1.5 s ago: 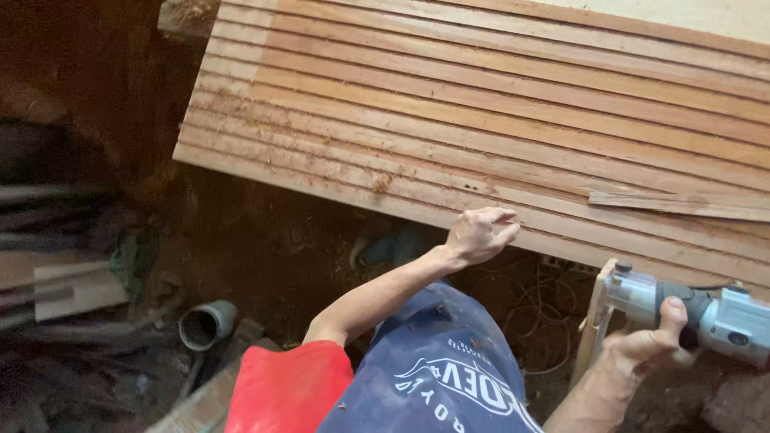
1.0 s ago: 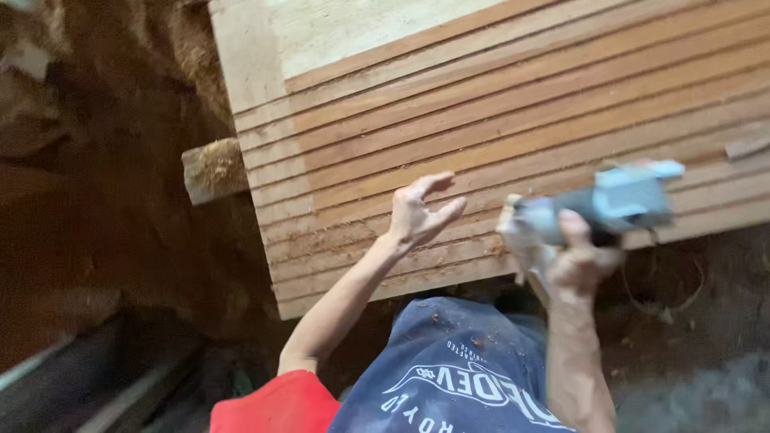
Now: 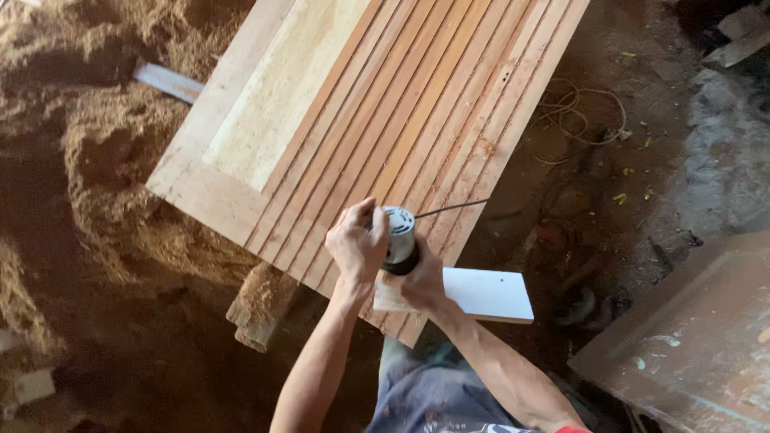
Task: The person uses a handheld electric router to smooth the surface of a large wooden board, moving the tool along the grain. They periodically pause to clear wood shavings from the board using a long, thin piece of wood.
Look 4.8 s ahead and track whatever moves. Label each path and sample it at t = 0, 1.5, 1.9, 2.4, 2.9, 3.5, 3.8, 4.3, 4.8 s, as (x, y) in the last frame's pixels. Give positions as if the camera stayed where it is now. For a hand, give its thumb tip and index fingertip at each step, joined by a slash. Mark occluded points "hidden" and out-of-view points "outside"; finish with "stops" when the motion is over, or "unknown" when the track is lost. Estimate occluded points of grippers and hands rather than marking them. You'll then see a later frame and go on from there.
electric trim router with wooden guide base: (399, 250) (285, 185) (219, 212) (214, 232) (212, 236) (201, 243) (202, 246) (208, 245) (212, 241)
left hand: (377, 205)/(371, 200) (286, 193)/(290, 168) (219, 225)/(220, 196) (216, 241)/(205, 211) (218, 247)/(210, 221) (205, 254)/(199, 227) (209, 257)/(203, 231) (216, 260)/(211, 237) (214, 250)/(209, 223)
right hand: (381, 268)/(398, 231) (275, 229)/(301, 188) (266, 268)/(279, 224) (261, 272)/(269, 233) (258, 273)/(267, 236) (250, 276)/(261, 245) (251, 274)/(258, 246) stops

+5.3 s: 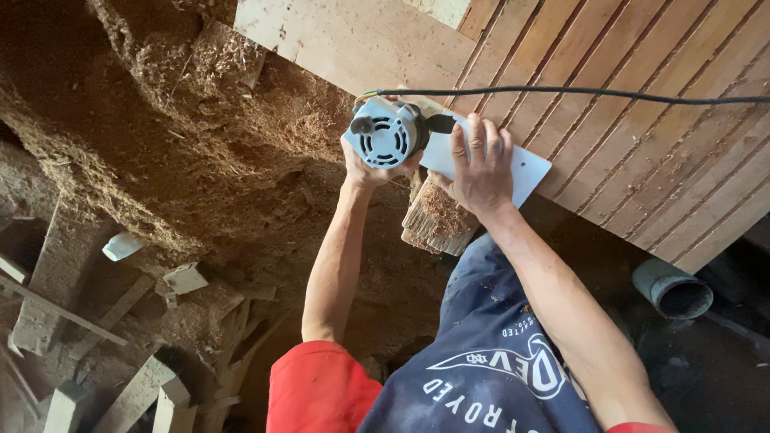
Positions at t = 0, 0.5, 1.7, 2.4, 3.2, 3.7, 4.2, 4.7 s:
electric trim router with wooden guide base: (395, 132) (399, 122) (457, 5) outside (402, 148) (393, 140) (392, 133) (394, 127)
left hand: (420, 154)/(392, 103) (424, 141)/(404, 104) (477, 37)/outside (488, 19)/outside (423, 170)/(404, 123) (414, 161)/(396, 115) (415, 152)/(398, 106) (415, 148)/(395, 101)
right hand: (432, 171)/(457, 126) (438, 164)/(462, 119) (482, 89)/(518, 25) (480, 78)/(526, 11) (432, 183)/(462, 147) (432, 172)/(453, 139) (431, 168)/(452, 131) (433, 164)/(453, 127)

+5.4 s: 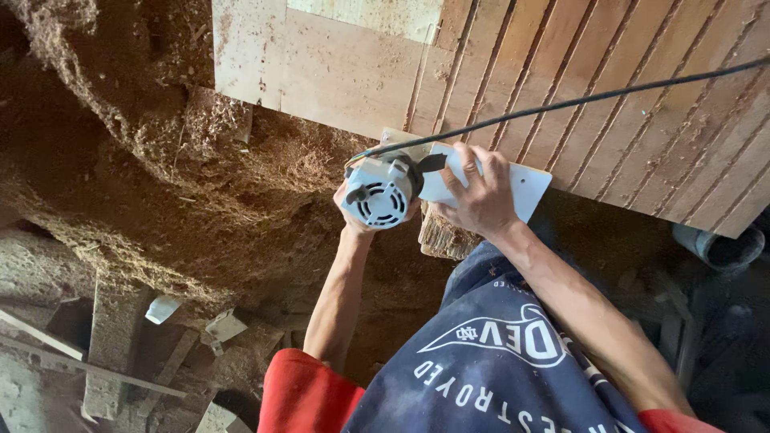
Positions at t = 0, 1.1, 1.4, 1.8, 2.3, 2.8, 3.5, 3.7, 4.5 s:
electric trim router with wooden guide base: (389, 186) (397, 144) (401, 137) (400, 137) (402, 129) (410, 118) (429, 31) (430, 27) (411, 95)
left hand: (412, 197)/(379, 160) (426, 163)/(395, 115) (430, 159)/(403, 111) (420, 173)/(380, 91) (428, 156)/(404, 108) (434, 143)/(408, 99) (457, 59)/(429, 16) (454, 58)/(432, 15) (430, 110)/(402, 65)
right hand: (438, 198)/(445, 166) (429, 171)/(444, 115) (432, 164)/(448, 111) (428, 164)/(449, 113) (429, 159)/(449, 102) (436, 155)/(449, 96) (457, 95)/(475, 20) (457, 93)/(475, 19) (442, 128)/(462, 70)

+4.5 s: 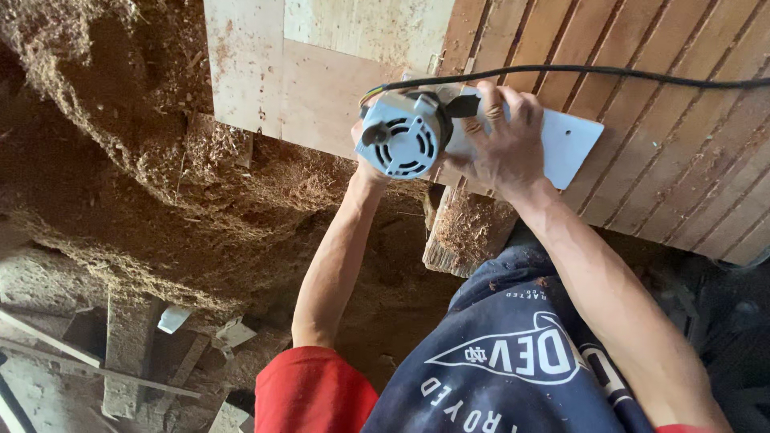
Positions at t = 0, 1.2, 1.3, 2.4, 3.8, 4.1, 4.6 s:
electric trim router with wooden guide base: (411, 132) outside outside outside outside outside outside
left hand: (431, 148)/(402, 104) outside outside outside (745, 260)/(702, 247) outside outside
right hand: (443, 164)/(463, 107) (497, 14)/outside (496, 10)/outside (754, 195)/outside outside outside outside

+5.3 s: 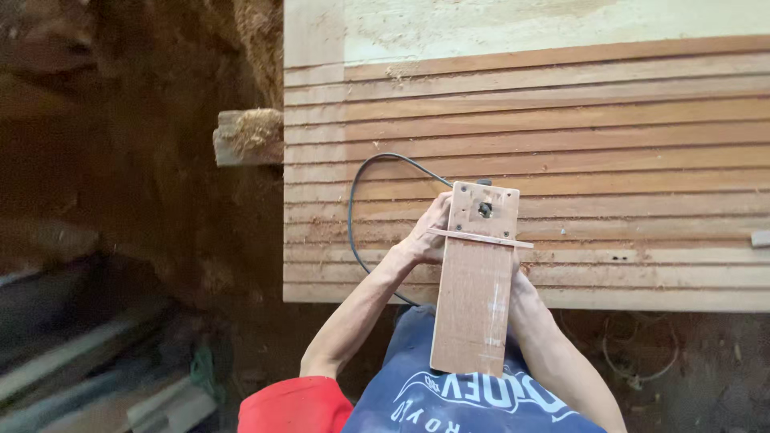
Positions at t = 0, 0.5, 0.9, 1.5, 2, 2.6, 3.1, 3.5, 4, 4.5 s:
electric trim router with wooden guide base: (481, 231) (502, 231) (472, 208) (453, 222) (451, 228) (471, 214) (529, 255) (572, 264) (547, 255) (551, 262)
left hand: (470, 249)/(473, 200) (494, 246)/(482, 196) (452, 194)/(461, 186) (425, 225)/(434, 212) (408, 259)/(415, 240) (438, 230)/(451, 204) (503, 271)/(515, 253) (556, 273)/(560, 257) (549, 285)/(548, 251) (553, 292)/(554, 242)
right hand: (499, 224)/(473, 219) (505, 214)/(477, 214) (490, 222)/(462, 226) (519, 237)/(498, 243) (534, 236)/(522, 235) (495, 250)/(526, 202) (543, 291)/(563, 256) (584, 285)/(594, 276) (580, 284)/(575, 269) (638, 275)/(644, 265)

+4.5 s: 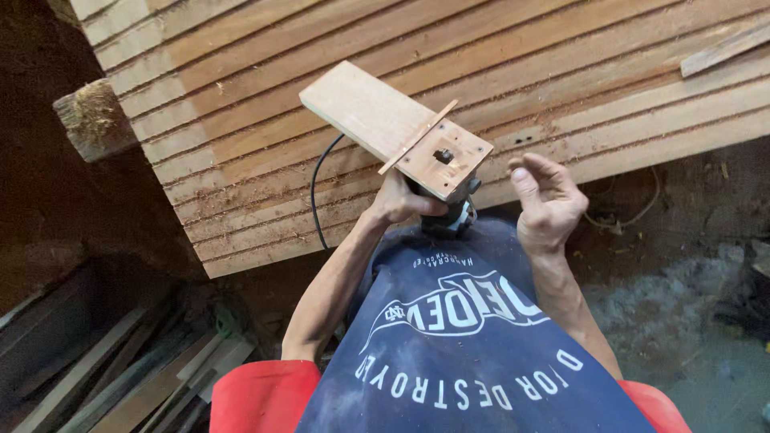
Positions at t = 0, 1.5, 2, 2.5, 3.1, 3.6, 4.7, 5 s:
electric trim router with wooden guide base: (436, 177) (449, 169) (449, 172) (449, 172) (454, 174) stops
left hand: (440, 211)/(438, 150) (439, 197)/(467, 145) (441, 200)/(469, 138) (448, 200)/(459, 142) (469, 205)/(456, 163) stops
right hand: (517, 171)/(526, 156) (500, 168)/(514, 151) (506, 163)/(516, 149) (505, 164)/(514, 150) (508, 174)/(493, 145) (506, 174)/(489, 147) stops

